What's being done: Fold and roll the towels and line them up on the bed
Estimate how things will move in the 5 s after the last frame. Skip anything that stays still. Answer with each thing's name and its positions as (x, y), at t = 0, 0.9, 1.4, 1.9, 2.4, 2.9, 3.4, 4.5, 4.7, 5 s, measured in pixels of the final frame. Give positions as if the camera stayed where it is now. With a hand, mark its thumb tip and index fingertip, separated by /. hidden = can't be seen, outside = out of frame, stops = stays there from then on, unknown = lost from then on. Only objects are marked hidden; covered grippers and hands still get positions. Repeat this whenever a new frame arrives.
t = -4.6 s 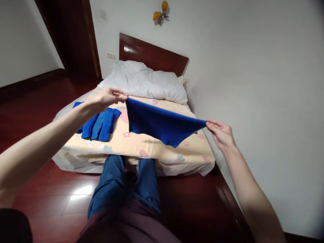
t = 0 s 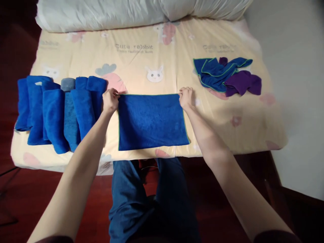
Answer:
left hand: (119, 95)/(119, 92) (123, 154)/(120, 147) (117, 152)/(117, 146) (125, 148)/(127, 140) (143, 138)/(140, 126) (133, 143)/(125, 131) (150, 121)/(148, 109) (122, 153)/(128, 143) (120, 151)/(125, 143) (118, 150)/(125, 142)
right hand: (178, 92)/(176, 90) (193, 148)/(193, 142) (187, 146)/(187, 139) (183, 139)/(183, 131) (159, 134)/(162, 122) (177, 137)/(181, 126) (154, 119)/(155, 108) (183, 148)/(177, 141) (186, 146)/(179, 140) (187, 146)/(180, 139)

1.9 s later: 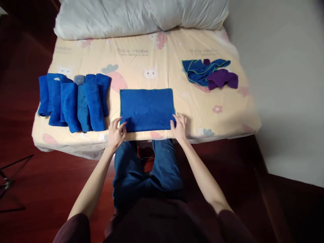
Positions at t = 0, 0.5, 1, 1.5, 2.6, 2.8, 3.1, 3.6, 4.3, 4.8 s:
left hand: (126, 127)/(128, 122) (140, 121)/(138, 112) (132, 125)/(126, 117) (146, 109)/(144, 100) (124, 134)/(128, 127) (121, 132)/(126, 126) (120, 131)/(126, 125) (120, 125)/(122, 125) (119, 124)/(119, 129) (120, 124)/(121, 129)
right hand: (172, 121)/(172, 115) (153, 118)/(156, 110) (168, 121)/(172, 113) (150, 107)/(150, 99) (173, 130)/(168, 124) (175, 129)/(170, 124) (176, 128)/(171, 123) (177, 123)/(174, 120) (176, 119)/(178, 125) (176, 118)/(174, 122)

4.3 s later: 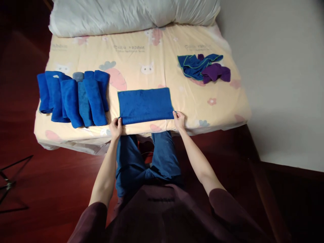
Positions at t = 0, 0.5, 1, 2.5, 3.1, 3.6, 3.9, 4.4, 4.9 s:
left hand: (120, 118)/(120, 123) (121, 118)/(121, 123) (121, 117)/(122, 122) (137, 125)/(137, 116) (125, 125)/(129, 121) (120, 128)/(126, 122) (123, 129)/(127, 122) (123, 127)/(125, 122) (120, 120)/(120, 120)
right hand: (174, 111)/(176, 117) (174, 110)/(172, 115) (173, 110)/(173, 112) (157, 122)/(157, 113) (174, 118)/(167, 113) (176, 120)/(169, 116) (176, 122)/(171, 117) (175, 120)/(172, 117) (175, 115)/(175, 118)

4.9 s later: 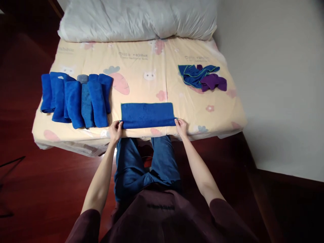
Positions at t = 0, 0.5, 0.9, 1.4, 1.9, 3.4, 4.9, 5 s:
left hand: (122, 122)/(121, 122) (122, 121)/(120, 122) (127, 129)/(128, 122) (126, 129)/(132, 121) (121, 134)/(129, 127) (120, 125)/(120, 123) (127, 132)/(133, 122) (126, 131)/(132, 122)
right hand: (175, 119)/(175, 122) (174, 119)/(174, 121) (173, 125)/(174, 119) (172, 125)/(166, 119) (175, 131)/(169, 127) (175, 125)/(176, 125) (169, 130)/(165, 123) (170, 129)/(164, 123)

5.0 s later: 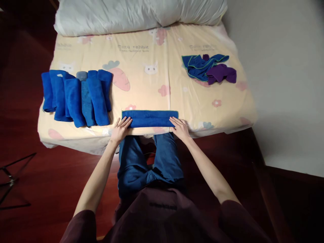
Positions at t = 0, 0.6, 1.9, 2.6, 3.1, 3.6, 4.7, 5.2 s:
blue towel with green trim: (150, 119) (152, 125) (151, 123) (150, 122) (147, 123) (151, 123) (123, 93) (100, 93)
left hand: (128, 129)/(134, 119) (126, 133)/(131, 126) (124, 123)/(121, 121) (149, 127)/(149, 117) (130, 127)/(125, 118) unknown
right hand: (173, 126)/(167, 119) (177, 128)/(173, 123) (178, 122)/(180, 118) (153, 126)/(151, 117) (167, 123)/(165, 115) (168, 125)/(165, 117) unknown

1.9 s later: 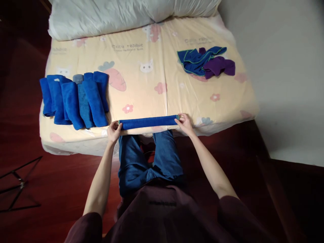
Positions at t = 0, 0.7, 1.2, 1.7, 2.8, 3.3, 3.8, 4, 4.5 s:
blue towel with green trim: (149, 122) (148, 121) (145, 122) (149, 122) (115, 94) (93, 95) (106, 98) (106, 97) (111, 98)
left hand: (122, 123)/(119, 122) (146, 126)/(146, 116) (128, 127)/(122, 118) unknown
right hand: (175, 119)/(177, 115) (150, 125)/(148, 116) (164, 121)/(162, 113) (166, 123)/(162, 115) unknown

